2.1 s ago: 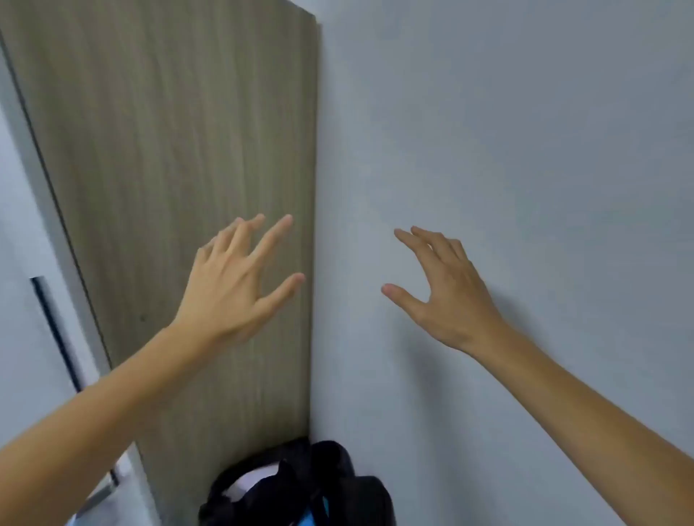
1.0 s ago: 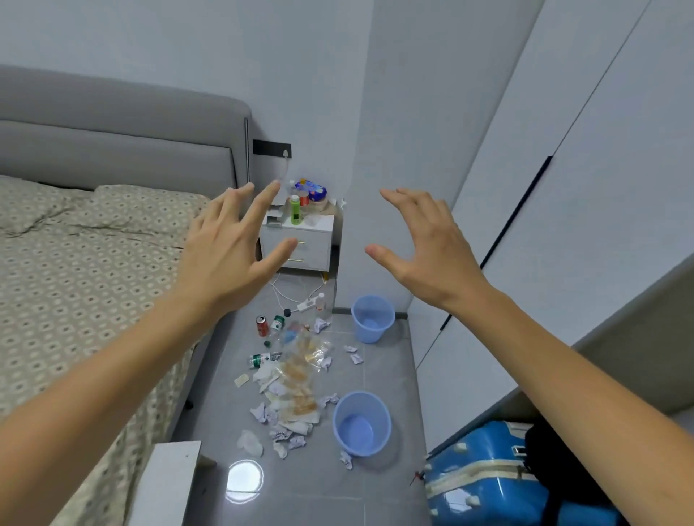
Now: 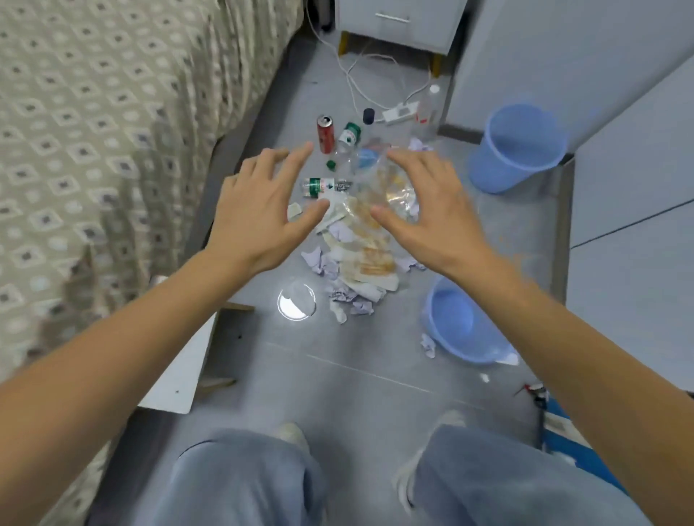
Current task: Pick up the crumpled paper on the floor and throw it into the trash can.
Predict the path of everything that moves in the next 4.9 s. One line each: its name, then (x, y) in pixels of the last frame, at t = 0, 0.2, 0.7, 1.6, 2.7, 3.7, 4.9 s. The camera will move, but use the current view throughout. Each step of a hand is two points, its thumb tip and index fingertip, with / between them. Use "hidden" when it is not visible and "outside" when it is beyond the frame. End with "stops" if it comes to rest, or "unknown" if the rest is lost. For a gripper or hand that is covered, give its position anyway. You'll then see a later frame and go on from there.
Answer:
blue plastic trash basket: (466, 322) (466, 322) (466, 322) (466, 322) (466, 322) (524, 312) (529, 316)
crumpled paper ball: (342, 291) (342, 291) (342, 291) (349, 300) (441, 315) (441, 315) hidden
crumpled paper ball: (362, 307) (362, 307) (362, 307) (363, 323) (449, 329) (449, 329) hidden
crumpled paper ball: (428, 345) (428, 345) (428, 345) (428, 345) (428, 345) (428, 345) (500, 303)
left hand: (323, 197)/(306, 142) (302, 242)/(291, 210) (311, 276)/(307, 257) (334, 308)/(340, 301) (447, 295)/(455, 272) (500, 276)/(502, 265) (484, 275)/(493, 268)
right hand: (375, 205)/(392, 156) (332, 246)/(340, 214) (337, 286)/(339, 270) (364, 325)/(366, 323) (481, 319)/(488, 313) (557, 320)/(568, 310) (496, 304)/(503, 289)

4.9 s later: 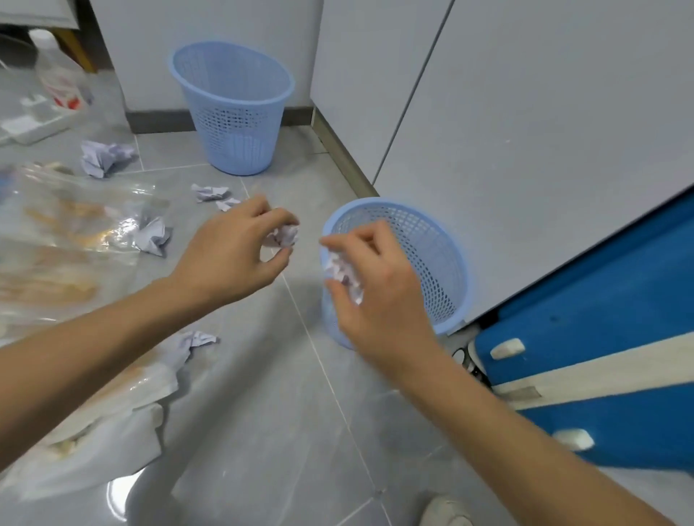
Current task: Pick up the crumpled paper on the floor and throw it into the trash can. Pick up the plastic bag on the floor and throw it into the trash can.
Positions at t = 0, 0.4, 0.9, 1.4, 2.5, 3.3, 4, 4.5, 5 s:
crumpled paper ball: (344, 273) (399, 277) hidden hidden hidden hidden hidden hidden hidden
crumpled paper ball: (198, 341) (198, 341) (198, 341) (193, 348) (412, 270) hidden hidden hidden hidden
white tissue wad: outside outside outside outside (401, 241) hidden hidden hidden hidden
clear plastic bag with orange print: (103, 380) (103, 380) (103, 380) (103, 380) hidden (72, 377) (109, 407) (111, 433) (32, 407)
left hand: (289, 249)/(295, 229) (364, 246)/(370, 198) outside outside (379, 258)/(389, 222) outside outside outside outside
right hand: (338, 279)/(328, 242) (401, 252)/(406, 218) (177, 339)/(156, 325) (204, 357)/(189, 346) (428, 258)/(437, 240) (132, 355)/(138, 321) (191, 383)/(173, 362) (183, 399)/(175, 398) (120, 351)/(96, 346)

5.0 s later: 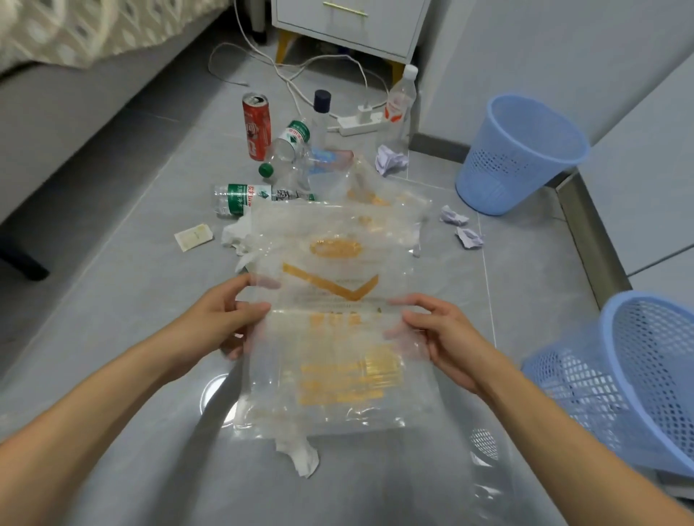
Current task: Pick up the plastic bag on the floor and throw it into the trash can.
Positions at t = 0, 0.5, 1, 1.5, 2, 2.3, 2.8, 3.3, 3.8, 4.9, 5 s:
clear plastic bag with orange print: (334, 323) (324, 333) (339, 298) (331, 287) (335, 322) (422, 297) outside (589, 436) (585, 443) (659, 415) (659, 415)
left hand: (267, 304)/(282, 289) (279, 287)/(282, 272) (292, 221)/(288, 204) (293, 277)/(309, 260) (317, 283)/(322, 276) (403, 263)/(406, 242) (686, 354)/outside (619, 374)/(620, 366) (588, 411)/(579, 402) (339, 291)/(335, 280) (302, 316)/(298, 304)
right hand: (404, 318)/(388, 305) (395, 316)/(409, 300) (367, 287)/(362, 280) (376, 291)/(364, 269) (386, 302)/(389, 283) (475, 295)/(479, 282) outside (597, 416)/(592, 399) (583, 436)/(575, 398) (415, 324)/(411, 317) (385, 347)/(382, 332)

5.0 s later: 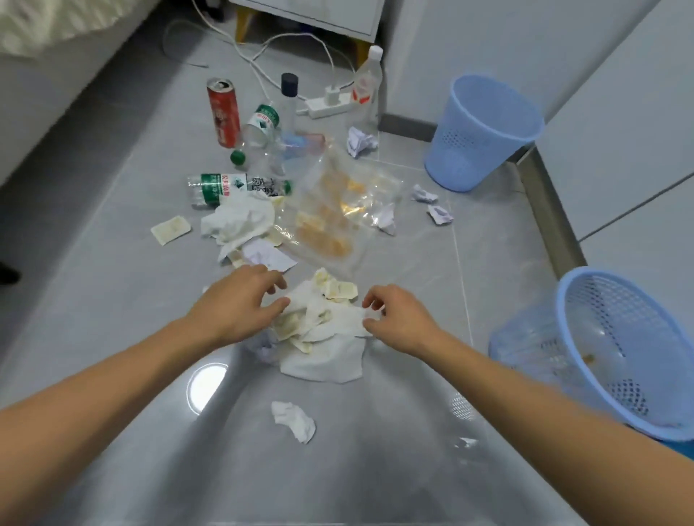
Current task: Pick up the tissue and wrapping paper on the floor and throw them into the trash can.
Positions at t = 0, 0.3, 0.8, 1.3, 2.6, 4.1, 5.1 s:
white tissue: (301, 296) (301, 296) (301, 296) (301, 296) (301, 296) (269, 229) (587, 342)
white tissue: (345, 320) (345, 320) (333, 306) (307, 283) hidden (340, 266) (609, 378)
crumpled paper ball: (262, 344) (256, 344) (257, 343) (219, 336) hidden hidden hidden
left hand: (289, 300)/(284, 289) (262, 351)/(254, 333) (246, 345)/(248, 330) (204, 333)/(202, 307) (312, 256)/(316, 260) (254, 269)/(259, 257) (592, 286)/(577, 284)
right hand: (367, 322)/(364, 309) (340, 327)/(338, 301) (349, 309)/(343, 312) (321, 291)/(317, 288) (410, 292)/(402, 284) (380, 259)/(363, 250) outside/(681, 306)

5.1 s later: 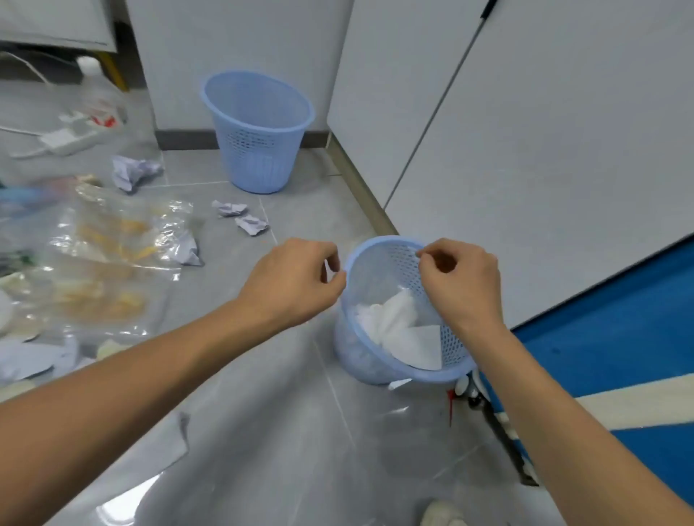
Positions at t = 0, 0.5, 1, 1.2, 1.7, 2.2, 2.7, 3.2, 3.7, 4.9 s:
large white tissue sheet: (131, 451) (131, 451) (128, 459) (126, 457) (120, 414) (371, 278) (366, 320) stops
bunch of yellowish wrappers: (104, 373) (104, 373) (113, 387) (123, 395) (177, 342) (446, 242) (392, 343) stops
crumpled paper ball: hidden (3, 411) (3, 411) (3, 411) (3, 411) (3, 411) (3, 411) (3, 411) (3, 411) (389, 254)
small yellowish wrappers: hidden hidden hidden hidden hidden hidden hidden (80, 433) (92, 457) (350, 282)
crumpled tissue scrap: hidden hidden hidden hidden (166, 420) (166, 420) (166, 420) (166, 420) (155, 426) (407, 271)
left hand: (342, 272)/(334, 272) outside (78, 459)/(90, 419) (72, 459)/(70, 447) (81, 385)/(74, 391) (375, 229)/(365, 233) (312, 274)/(308, 269) (40, 441)/(51, 418) (100, 468)/(99, 456) (353, 287)/(355, 286)
right hand: (431, 258)/(416, 262) (140, 386)/(120, 373) (131, 402)/(117, 373) (144, 400)/(136, 387) (173, 355)/(192, 344) (425, 245)/(441, 249) (371, 253)/(362, 243) (148, 413)/(134, 388) (150, 441)/(128, 404) (408, 283)/(408, 276)

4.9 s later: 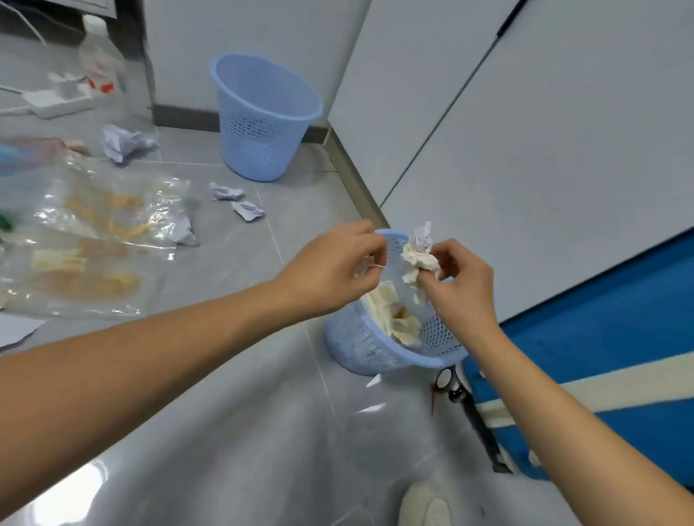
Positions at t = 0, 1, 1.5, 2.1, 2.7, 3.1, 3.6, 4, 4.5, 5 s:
small twisted white tissue: outside outside (21, 498) (22, 379) (101, 367) (371, 251) hidden hidden hidden hidden
creased pale lilac paper: (16, 329) (16, 329) (16, 329) outside (84, 360) (361, 233) (387, 294) hidden hidden hidden
long yellowish wrapper: outside outside outside outside (3, 418) (330, 251) hidden hidden hidden hidden
left hand: (374, 270)/(375, 269) outside outside outside (7, 425)/(4, 417) (340, 262)/(335, 252) (308, 246)/(316, 227) outside outside outside
right hand: (422, 272)/(424, 264) (68, 492)/(57, 452) (10, 518)/outside (18, 391)/outside (99, 376)/(79, 382) (363, 251)/(362, 250) (369, 237)/(366, 224) outside outside outside

